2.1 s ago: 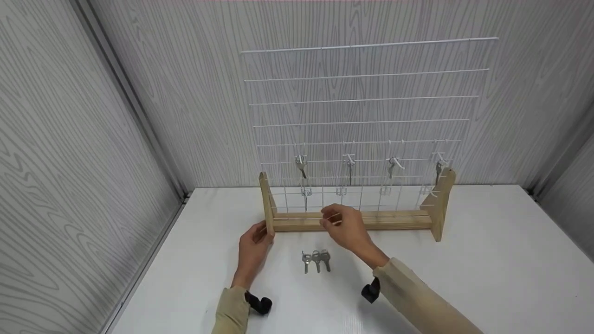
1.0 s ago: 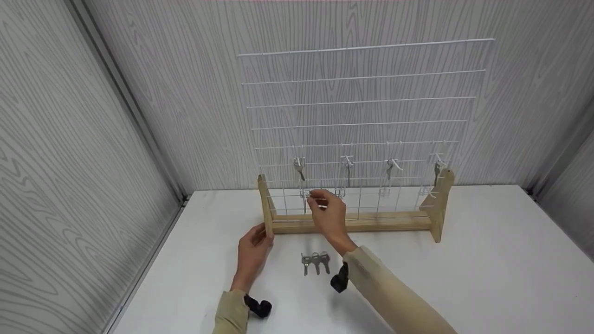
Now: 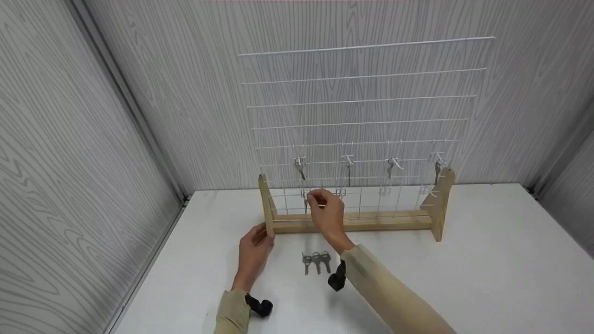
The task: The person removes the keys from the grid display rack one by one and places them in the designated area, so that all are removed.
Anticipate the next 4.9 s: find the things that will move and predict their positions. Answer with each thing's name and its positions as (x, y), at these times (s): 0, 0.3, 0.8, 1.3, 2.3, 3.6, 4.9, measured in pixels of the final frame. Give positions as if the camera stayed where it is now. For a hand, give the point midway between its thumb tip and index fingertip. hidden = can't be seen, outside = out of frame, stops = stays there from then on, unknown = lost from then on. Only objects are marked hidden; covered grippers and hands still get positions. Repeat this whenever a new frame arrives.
silver key on a ring: (305, 203) (305, 203) (307, 206) (306, 210) (320, 226) (331, 249) (335, 259)
right hand: (304, 191) (303, 192) (304, 195) (305, 198) (319, 212) (330, 235) (332, 244)

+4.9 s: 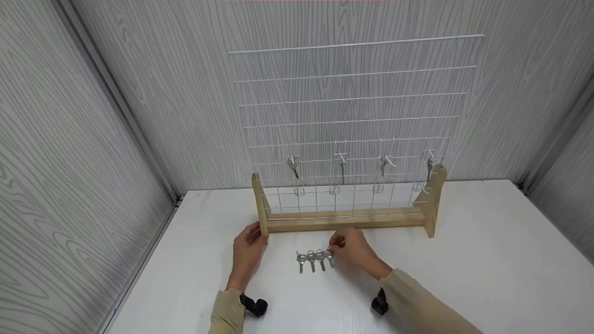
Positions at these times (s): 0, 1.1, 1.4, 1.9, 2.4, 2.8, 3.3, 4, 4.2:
right hand: (326, 242) (329, 231) (334, 224) (351, 211) (373, 192) (393, 177) (413, 160) (435, 151) (436, 150)

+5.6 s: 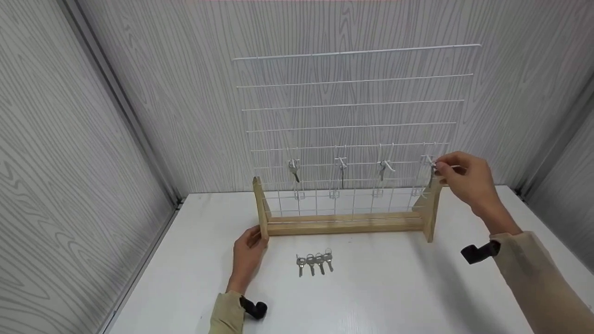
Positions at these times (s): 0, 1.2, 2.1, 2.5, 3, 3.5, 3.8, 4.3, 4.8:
silver key on a ring: (432, 174) (416, 187) (378, 210) (367, 220) (354, 233) (347, 241) (344, 245) (341, 251) (337, 257)
right hand: (432, 159) (415, 171) (376, 195) (364, 205) (351, 218) (344, 226) (340, 230) (338, 237) (335, 241)

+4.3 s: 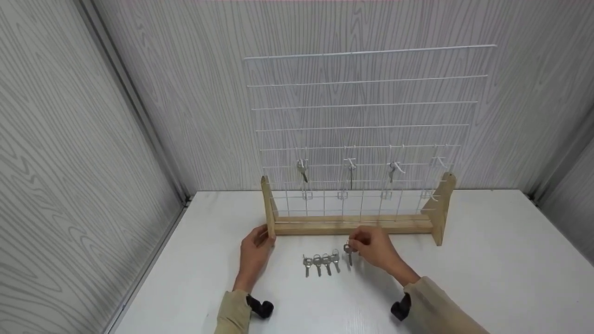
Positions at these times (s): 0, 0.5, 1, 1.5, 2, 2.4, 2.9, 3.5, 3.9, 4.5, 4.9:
right hand: (345, 238) (342, 242) (340, 245) (339, 244) (342, 239) (348, 230) (358, 217) (379, 190) (391, 174) (393, 164) (392, 163)

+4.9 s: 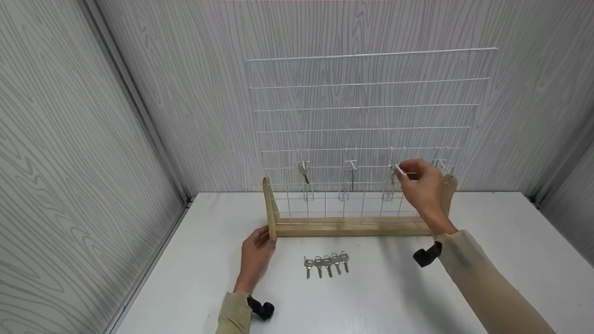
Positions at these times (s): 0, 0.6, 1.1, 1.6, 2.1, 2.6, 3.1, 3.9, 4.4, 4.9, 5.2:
silver key on a ring: (394, 173) (395, 174) (401, 177) (403, 183) (403, 190) (395, 201) (381, 213) (371, 221) (365, 230) (357, 239) (355, 246)
right hand: (394, 165) (395, 166) (398, 168) (400, 171) (402, 174) (394, 185) (378, 198) (368, 208) (362, 215) (355, 225) (353, 231)

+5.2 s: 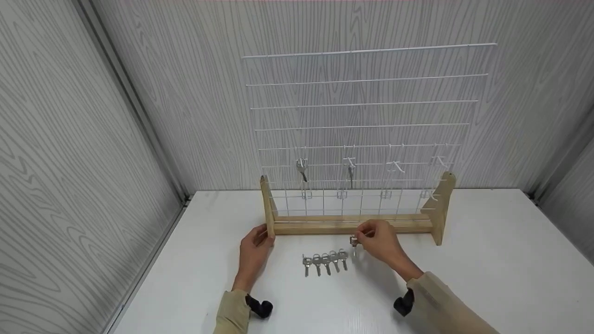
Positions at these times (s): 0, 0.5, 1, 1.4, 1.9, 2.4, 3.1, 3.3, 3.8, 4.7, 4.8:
silver key on a ring: (354, 244) (352, 251) (352, 257) stops
right hand: (351, 229) (349, 236) (350, 241) (349, 242) (352, 237) (353, 226) (351, 202) (352, 191) (352, 170) (349, 162) (349, 163)

